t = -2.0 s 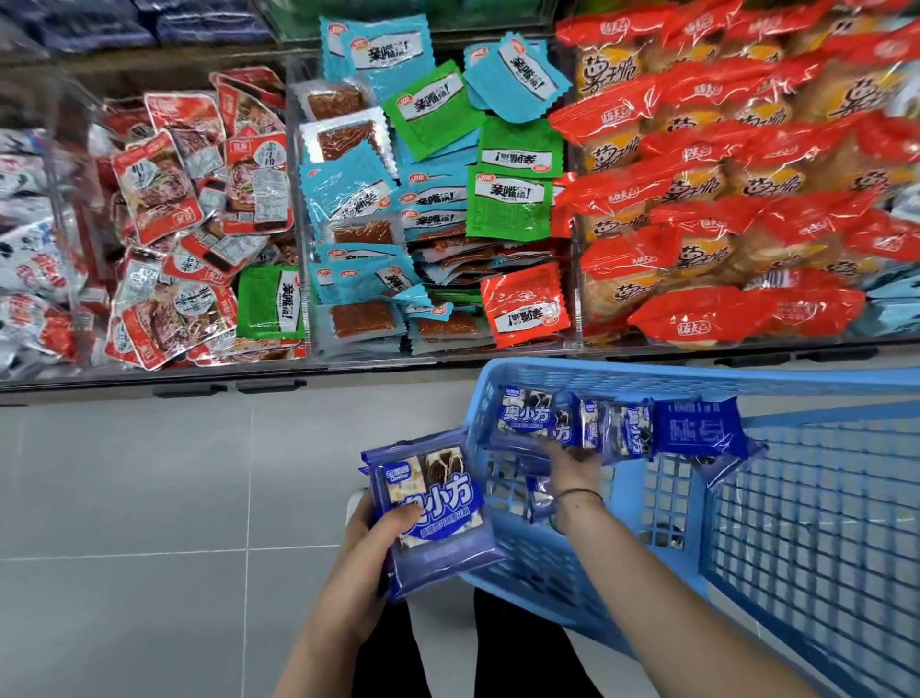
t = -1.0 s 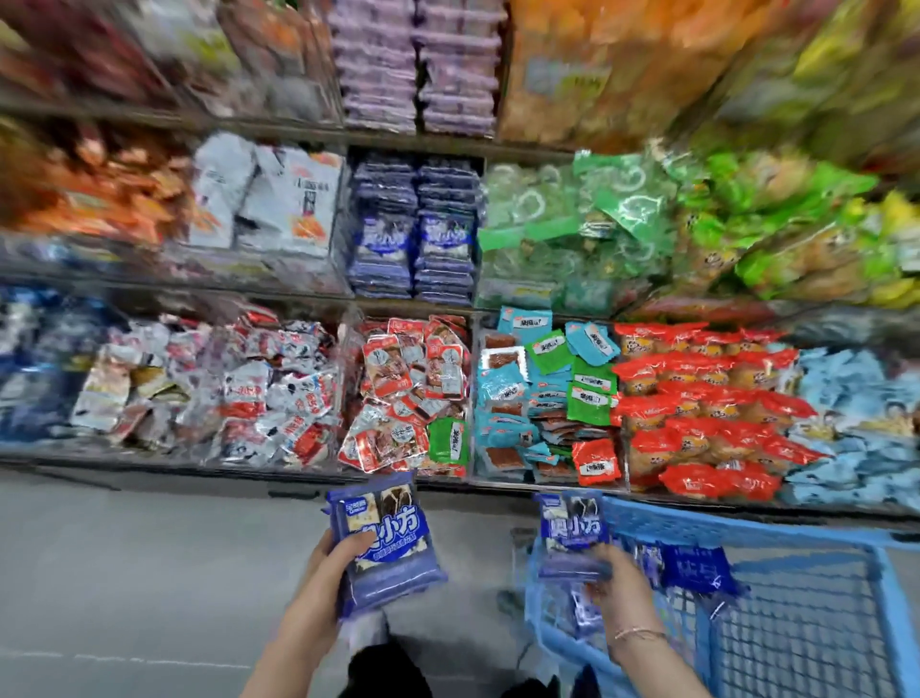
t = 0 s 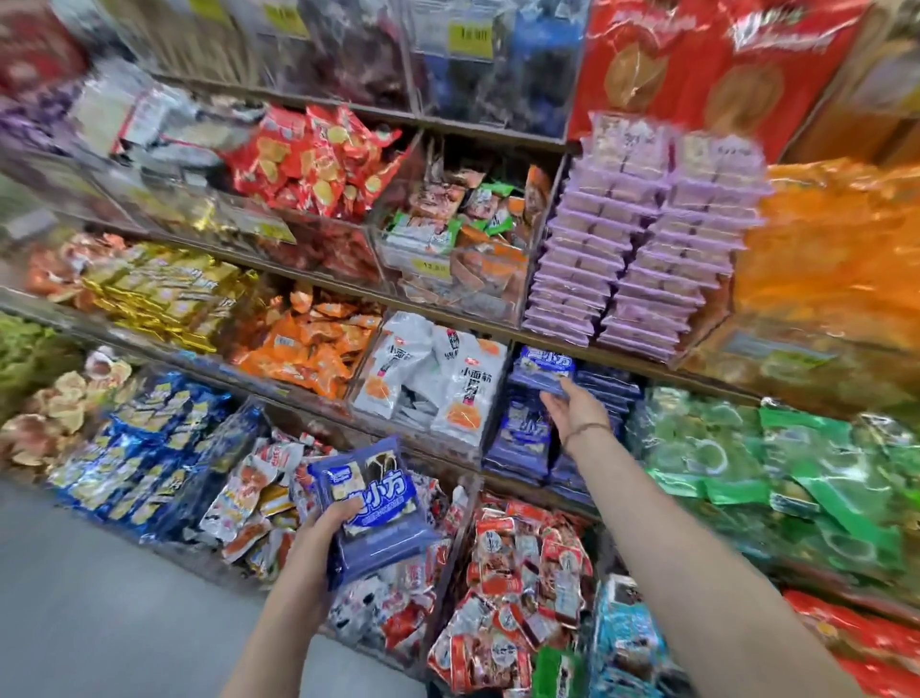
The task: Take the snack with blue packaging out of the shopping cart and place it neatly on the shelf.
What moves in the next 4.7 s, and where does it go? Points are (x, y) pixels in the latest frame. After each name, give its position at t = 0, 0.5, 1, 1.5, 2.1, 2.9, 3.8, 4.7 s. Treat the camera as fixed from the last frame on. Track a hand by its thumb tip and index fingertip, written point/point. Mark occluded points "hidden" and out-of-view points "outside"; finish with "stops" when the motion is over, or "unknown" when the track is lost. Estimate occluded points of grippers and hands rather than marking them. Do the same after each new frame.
stack of blue snack packets: (374, 508) (409, 456) (448, 428) (452, 416) (458, 415) (509, 414) (531, 414) (530, 419)
blue snack packet: hidden hidden (529, 421) (603, 393) (607, 384) stops
blue snack packet: hidden hidden hidden hidden hidden (562, 427) (594, 434) (594, 434)
left hand: (368, 510)/(375, 495) (401, 451)/(400, 443) (449, 401)/(426, 402) (454, 398)/(445, 401) (463, 397)/(455, 399) (508, 408)/(513, 404) (516, 452)/(551, 408) (524, 545)/(523, 518)
right hand: (557, 380)/(554, 382) (533, 384)/(532, 388) (527, 426)/(560, 434) (603, 396)/(626, 414) (617, 389)/(619, 395) (559, 429)/(588, 433) (566, 537)/(576, 487) (589, 564)/(581, 577)

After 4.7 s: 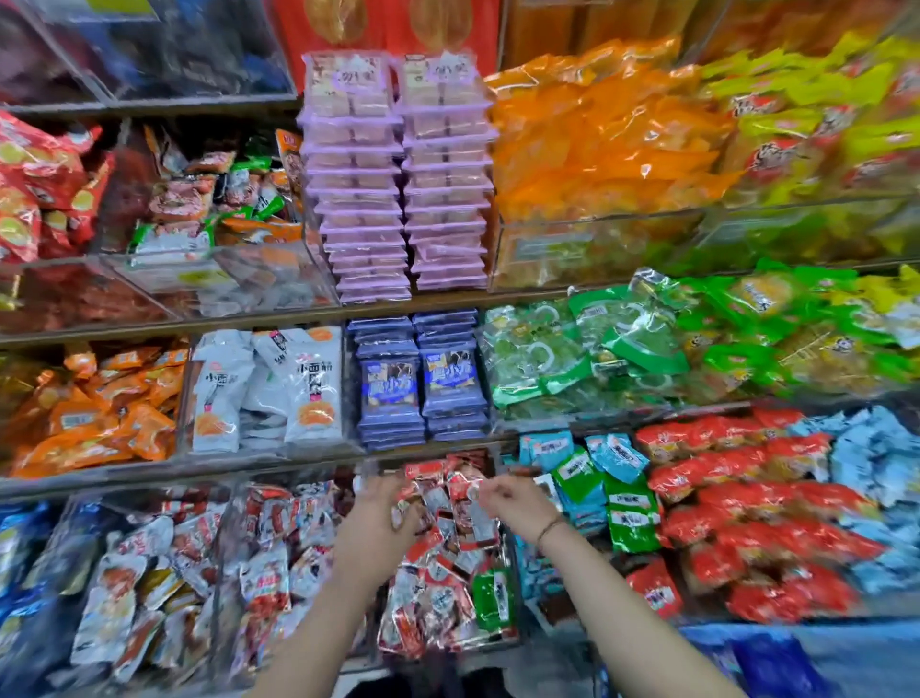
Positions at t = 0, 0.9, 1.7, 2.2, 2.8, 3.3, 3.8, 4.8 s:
stack of blue snack packets: hidden outside (645, 683) outside outside outside outside (330, 436)
blue snack packet: hidden (697, 679) (697, 679) (697, 679) (697, 679) (725, 686) outside (391, 396)
left hand: (415, 505)/(409, 481) outside outside outside/(612, 691) outside/(689, 681) outside/(655, 697) outside (309, 436)/(320, 433)
right hand: (479, 492)/(476, 506) outside (658, 686)/outside outside (736, 696)/(705, 697) (723, 674)/(725, 693) outside (423, 408)/(432, 396)

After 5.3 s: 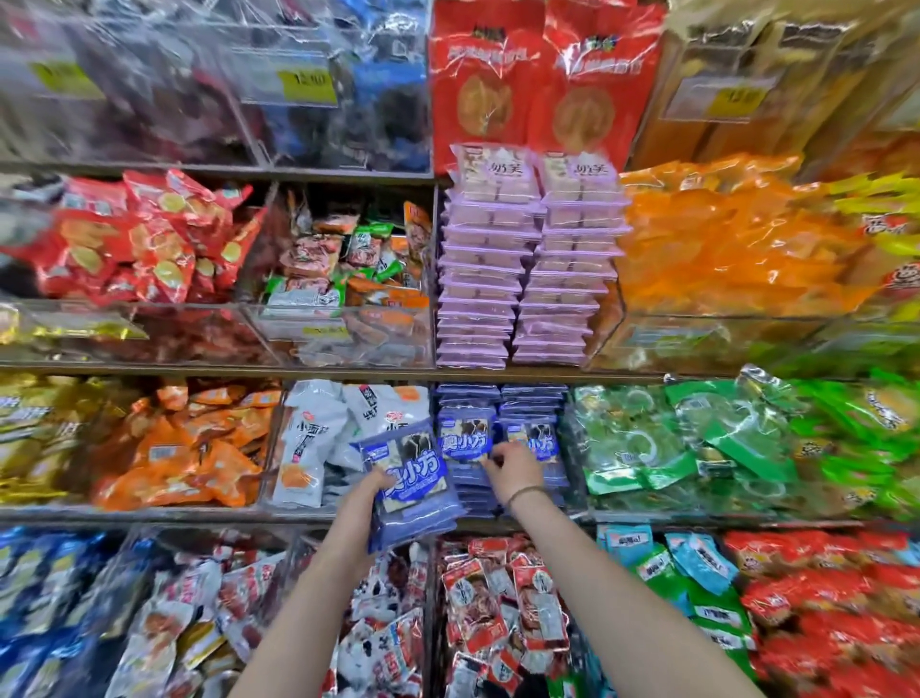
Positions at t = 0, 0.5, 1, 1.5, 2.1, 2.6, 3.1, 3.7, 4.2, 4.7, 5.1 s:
stack of blue snack packets: (411, 482) (471, 465) (437, 480) (471, 474) (469, 440) stops
left hand: (397, 475)/(408, 469) (467, 452)/(452, 455) (435, 452)/(403, 451) (463, 448)/(440, 443) (450, 508)/(439, 461) (448, 505)/(438, 459) (450, 502)/(443, 458) outside outside outside outside
right hand: (486, 455)/(491, 459) (484, 481)/(501, 462) (530, 467)/(542, 466) (486, 493)/(495, 485) (541, 468)/(552, 468) (502, 488)/(502, 427) (527, 476)/(510, 420) outside outside outside outside

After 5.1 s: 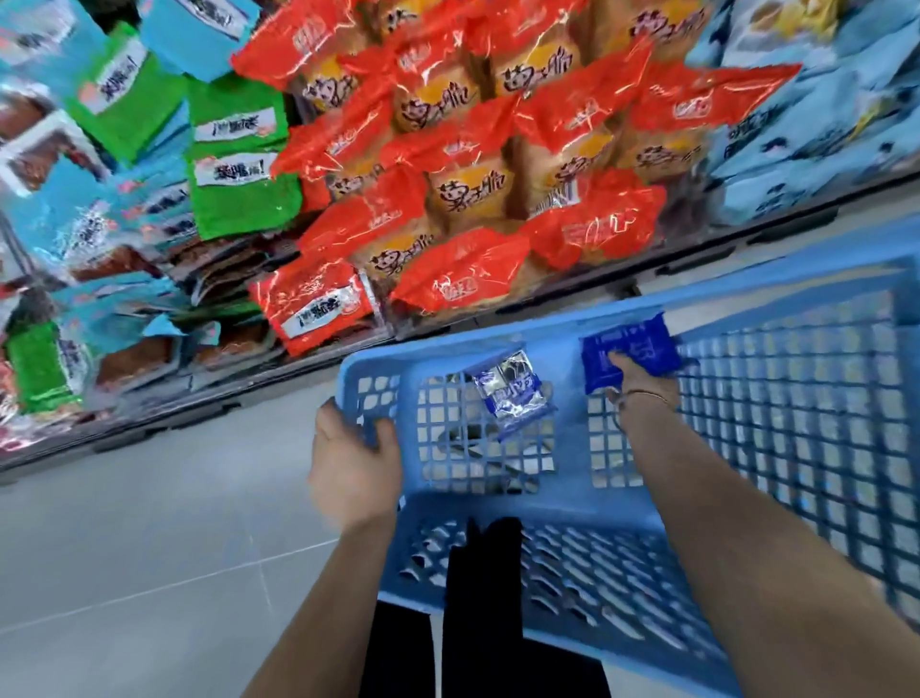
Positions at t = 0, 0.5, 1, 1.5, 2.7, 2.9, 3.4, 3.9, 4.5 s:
blue snack packet: (630, 353) (578, 415) (602, 401) (564, 440) (199, 630) (72, 689) outside outside outside
blue snack packet: (512, 390) (506, 383) (496, 415) (491, 448) (304, 590) (240, 604) outside outside outside
blue snack packet: hidden hidden hidden (506, 381) (565, 414) (577, 436) (232, 630) outside outside
left hand: (370, 418)/(347, 418) (557, 407)/(551, 395) (476, 421)/(498, 411) (470, 413)/(502, 417) (202, 657)/(201, 622) outside/(73, 681) outside outside outside
right hand: (606, 349)/(637, 372) (551, 455)/(585, 411) (614, 422)/(614, 407) (598, 445)/(595, 434) (556, 439)/(585, 422) (579, 462)/(601, 443) (270, 658)/(281, 610) outside outside

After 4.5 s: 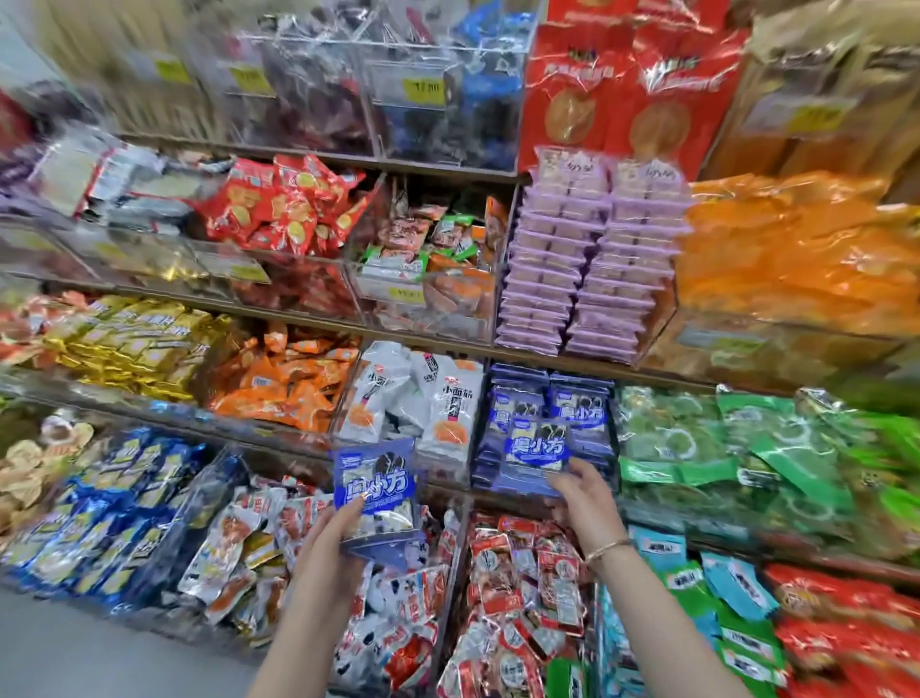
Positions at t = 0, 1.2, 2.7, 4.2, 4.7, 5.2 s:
blue snack packet: (377, 492) (468, 448) (583, 406) stops
blue snack packet: (385, 527) (455, 481) (461, 460) (517, 397) stops
blue snack packet: (533, 453) (517, 404) (517, 404) hidden hidden hidden
left hand: (360, 499)/(360, 493) (429, 437)/(447, 440) (438, 450)/(445, 448) (518, 439)/(524, 400) (521, 443)/(532, 406) (518, 442)/(531, 405)
right hand: (543, 472)/(557, 457) (481, 454)/(494, 438) (625, 432)/(635, 405) (575, 472)/(594, 439) (661, 422)/(679, 399) (662, 416)/(661, 404)

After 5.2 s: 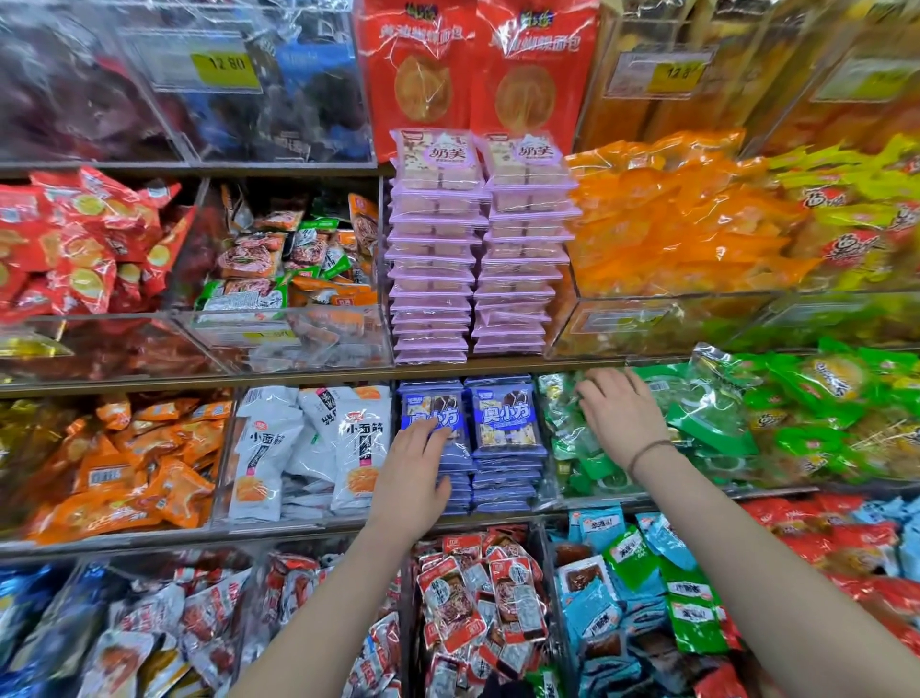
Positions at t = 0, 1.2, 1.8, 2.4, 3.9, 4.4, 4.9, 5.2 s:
left hand: (445, 470)/(450, 425) (454, 473)/(443, 398) (429, 473)/(422, 399) (454, 478)/(437, 397) (447, 236)/(384, 175) (411, 222)/(385, 180) (414, 234)/(379, 188) (418, 228)/(384, 172)
right hand: (582, 404)/(579, 390) (500, 453)/(477, 405) (447, 528)/(459, 513) (481, 516)/(470, 511) (430, 235)/(415, 121) (429, 226)/(400, 139) (416, 235)/(407, 121) (509, 247)/(497, 142)

